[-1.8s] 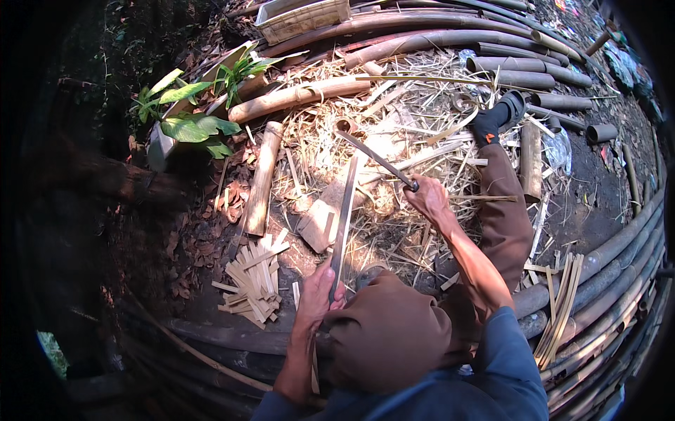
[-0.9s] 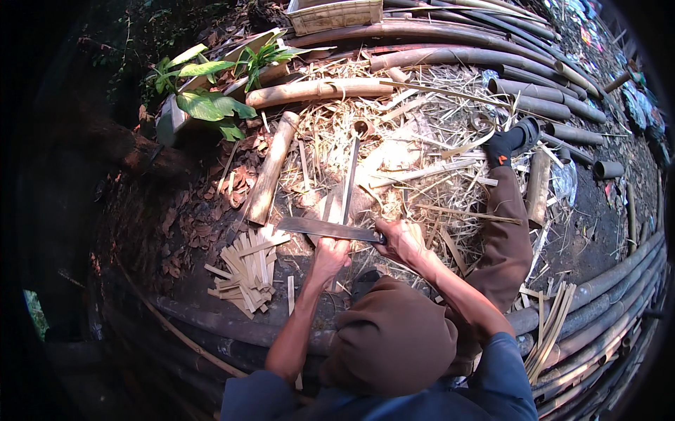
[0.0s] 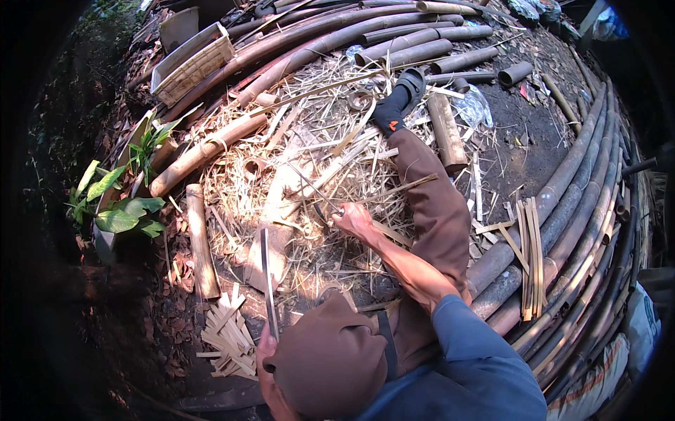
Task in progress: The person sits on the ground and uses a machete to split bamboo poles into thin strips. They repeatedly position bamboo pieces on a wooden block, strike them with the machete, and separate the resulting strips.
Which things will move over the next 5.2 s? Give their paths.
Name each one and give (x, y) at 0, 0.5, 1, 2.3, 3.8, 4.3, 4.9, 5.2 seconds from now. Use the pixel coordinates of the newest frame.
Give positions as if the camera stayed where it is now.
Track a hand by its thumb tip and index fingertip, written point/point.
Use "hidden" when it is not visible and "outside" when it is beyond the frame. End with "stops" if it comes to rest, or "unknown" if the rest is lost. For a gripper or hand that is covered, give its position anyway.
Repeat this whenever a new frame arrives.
machete: (321, 196) (318, 218) (326, 236) (250, 258) (295, 194) (285, 180) (287, 129) (289, 188)
flat bamboo strip: (269, 289) (233, 245) (229, 230) (242, 237) (274, 273) (222, 238) (204, 262) (219, 265)
left hand: (272, 329)/(272, 312) (225, 240)/(231, 225) (195, 220)/(192, 211) (191, 253)/(207, 252) (281, 298)/(280, 278) (235, 239)/(233, 235) (195, 259)/(196, 248) (211, 262)/(211, 253)
right hand: (334, 216)/(341, 214) (331, 244)/(338, 223) (338, 262)/(345, 252) (277, 277)/(283, 273) (330, 209)/(341, 208) (301, 222)/(302, 216) (266, 211)/(266, 175) (293, 222)/(294, 212)

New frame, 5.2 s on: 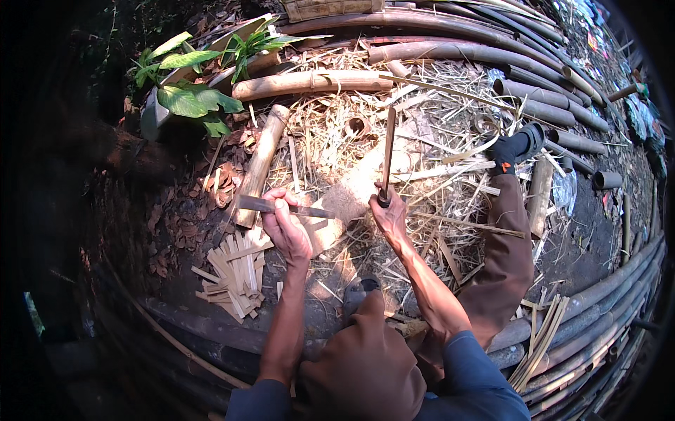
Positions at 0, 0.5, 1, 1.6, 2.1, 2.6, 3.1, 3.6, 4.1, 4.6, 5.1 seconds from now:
machete: (387, 163) (397, 177) (395, 193) (395, 193) (384, 181) (364, 187) (350, 214) (350, 218) (333, 216) (346, 219) (379, 211)
flat bamboo strip: (287, 208) (358, 193) (383, 207) (382, 207) (380, 207) (367, 212) (330, 217) (321, 217) (318, 213) (315, 209) (319, 198)
left hand: (279, 201)/(284, 191) (345, 194)/(365, 202) (373, 200)/(384, 213) (373, 202)/(383, 213) (368, 202)/(381, 212) (361, 210)/(369, 195) (276, 219)/(296, 235) (254, 221)/(273, 231) (240, 219)/(263, 227) (240, 212)/(260, 222) (243, 191)/(275, 173)
right hand: (374, 198)/(377, 189) (416, 219)/(402, 196) (418, 224)/(397, 242) (417, 234)/(392, 220) (400, 239)/(389, 212) (382, 241)/(385, 207) (363, 246)/(364, 255) (361, 236)/(358, 244) (359, 250)/(362, 257) (365, 242)/(369, 252) (391, 236)/(391, 234)

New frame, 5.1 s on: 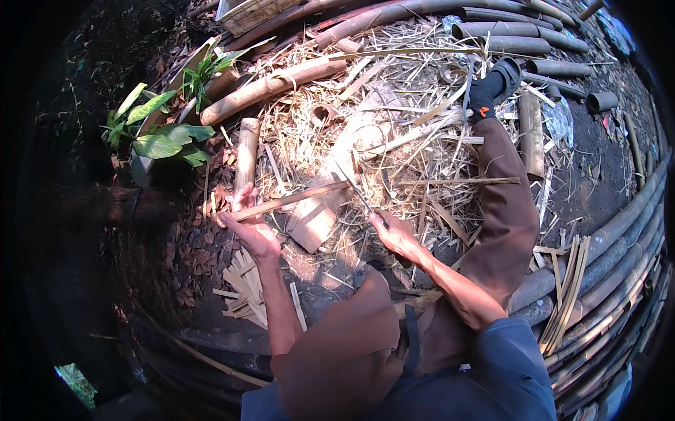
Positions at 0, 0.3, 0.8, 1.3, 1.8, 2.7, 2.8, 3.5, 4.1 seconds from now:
machete: (359, 194) (349, 179) (343, 180) (347, 181) (333, 176) (318, 182) (319, 181) (389, 147) (415, 125)
flat bamboo strip: (290, 199) (310, 188) (356, 192) (360, 192) (353, 193) (339, 197) (339, 198) (369, 164) (386, 145)
left hand: (218, 215)/(244, 189) (277, 189)/(316, 186) (338, 191)/(362, 187) (343, 190)/(366, 183) (337, 189)/(362, 193) (316, 198)/(342, 187) (313, 196)/(337, 176) (397, 132)/(385, 122) (425, 108)/(416, 104)
right hand: (375, 215)/(378, 212) (375, 218)/(370, 191) (377, 210)/(364, 222) (383, 211)/(365, 204) (371, 227)/(359, 198) (352, 220)/(344, 191) (353, 220)/(345, 195) (383, 174)/(384, 172) (407, 150)/(413, 160)

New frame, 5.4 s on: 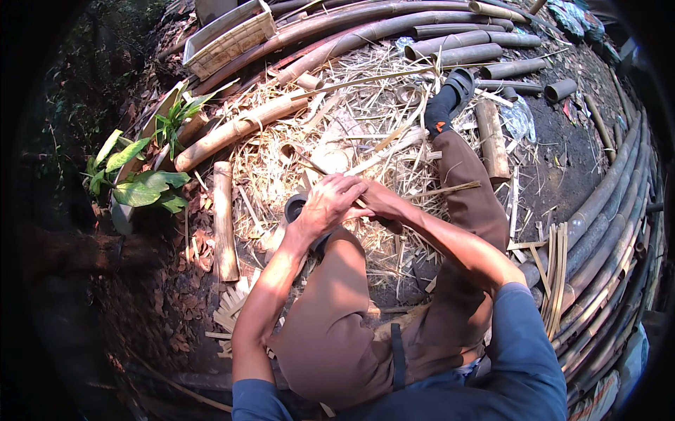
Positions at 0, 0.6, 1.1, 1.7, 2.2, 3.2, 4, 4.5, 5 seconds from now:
machete: (322, 173) (334, 206) (338, 219) (344, 228) (399, 254) (399, 254) (399, 254) (365, 235) (343, 230)
flat bamboo strip: (356, 202) (324, 183) (330, 193) (309, 209) (276, 224) (404, 232) (565, 281) hidden hidden
thin split bamboo strip: hidden hidden hidden (282, 211) (258, 233) (257, 240) (257, 240) (257, 240) (246, 231)
left hand: (369, 213)/(368, 186) (328, 145)/(313, 143) (327, 148)/(323, 162) (272, 172)/(273, 180) (202, 226)/(196, 199) (296, 157)/(300, 131) (409, 319)/(414, 298) (241, 240)/(241, 244) (221, 228)/(226, 218)
right hand: (350, 199)/(346, 189) (347, 225)/(345, 222) (353, 234)/(354, 233) (368, 243)/(368, 239) (344, 225)/(348, 189) (434, 264)/(432, 264) (499, 249)/(497, 241) (387, 259)/(396, 245) (366, 265)/(373, 254)

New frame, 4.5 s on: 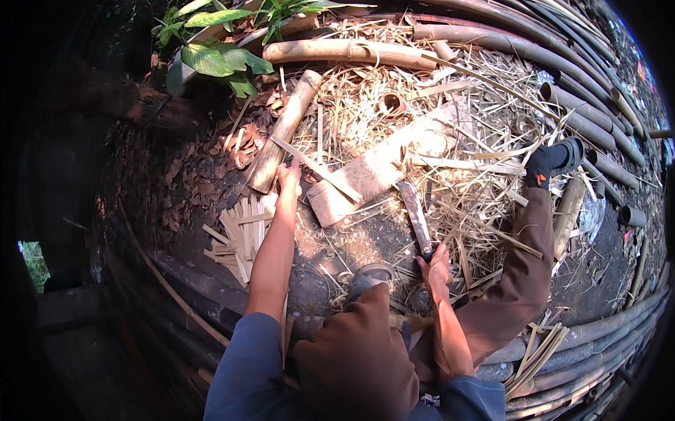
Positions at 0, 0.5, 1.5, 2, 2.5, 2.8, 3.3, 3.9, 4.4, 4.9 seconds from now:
machete: (419, 223) (415, 214) (404, 208) (408, 175) (433, 190) (434, 203) (436, 209) (412, 178) (396, 173) (409, 181)
thin split bamboo strip: (315, 168) (319, 157) (351, 172) (404, 195) (407, 173) (423, 193) (422, 193) (407, 186) (395, 184) (395, 184)
left hand: (297, 156)/(294, 159) (296, 141)/(305, 133) (288, 167)/(336, 141) (382, 170)/(400, 181) (388, 170)/(406, 185) (412, 185)/(417, 200) (411, 189)/(427, 191) (400, 183)/(408, 196) (385, 177)/(407, 180) (404, 215)/(382, 165)
right hand: (420, 255)/(435, 248) (410, 255)/(421, 248) (402, 238)/(406, 237) (398, 211)/(425, 187) (439, 236)/(440, 197) (452, 232)/(421, 229) (452, 236)/(424, 224) (422, 233)/(422, 196) (416, 229)/(417, 194) (416, 222)/(427, 195)

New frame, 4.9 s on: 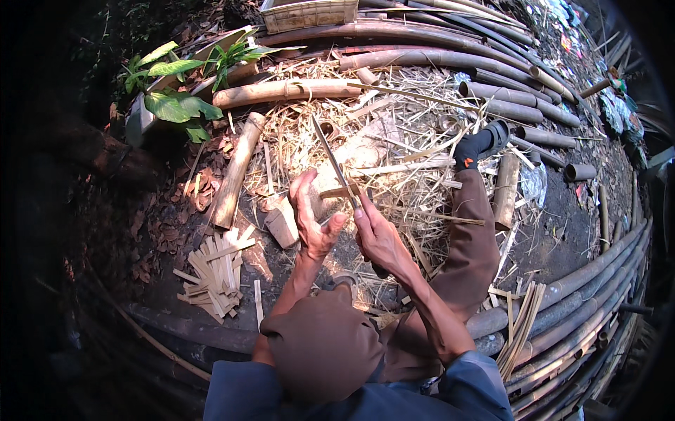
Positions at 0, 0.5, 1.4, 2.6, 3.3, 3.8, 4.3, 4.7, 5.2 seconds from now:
machete: (342, 179) (351, 206) (352, 176) (303, 216) (308, 209) (335, 203) (339, 199) (330, 226) (325, 236)
thin split bamboo strip: (335, 193) (345, 212) (382, 202) (318, 239) (291, 221) (333, 161) (336, 168) (300, 180) (310, 243)
flat wooden block: (327, 177) (327, 177) (302, 164) (335, 199) stops
left hand: (344, 209)/(319, 173) (383, 255)/(383, 242) (318, 199)/(283, 157) (321, 251)/(302, 239) (304, 212)/(293, 198) (363, 146)/(357, 143) (376, 146)/(369, 146) (274, 121)/(273, 124) (320, 210)/(323, 179)
right hand: (358, 216)/(363, 195) (364, 260)/(363, 253) (368, 213)/(370, 203) (327, 261)/(330, 249) (323, 244)/(323, 243) (344, 221)/(350, 221) (354, 212)/(356, 214) (341, 250)/(350, 250) (335, 246)/(342, 243)

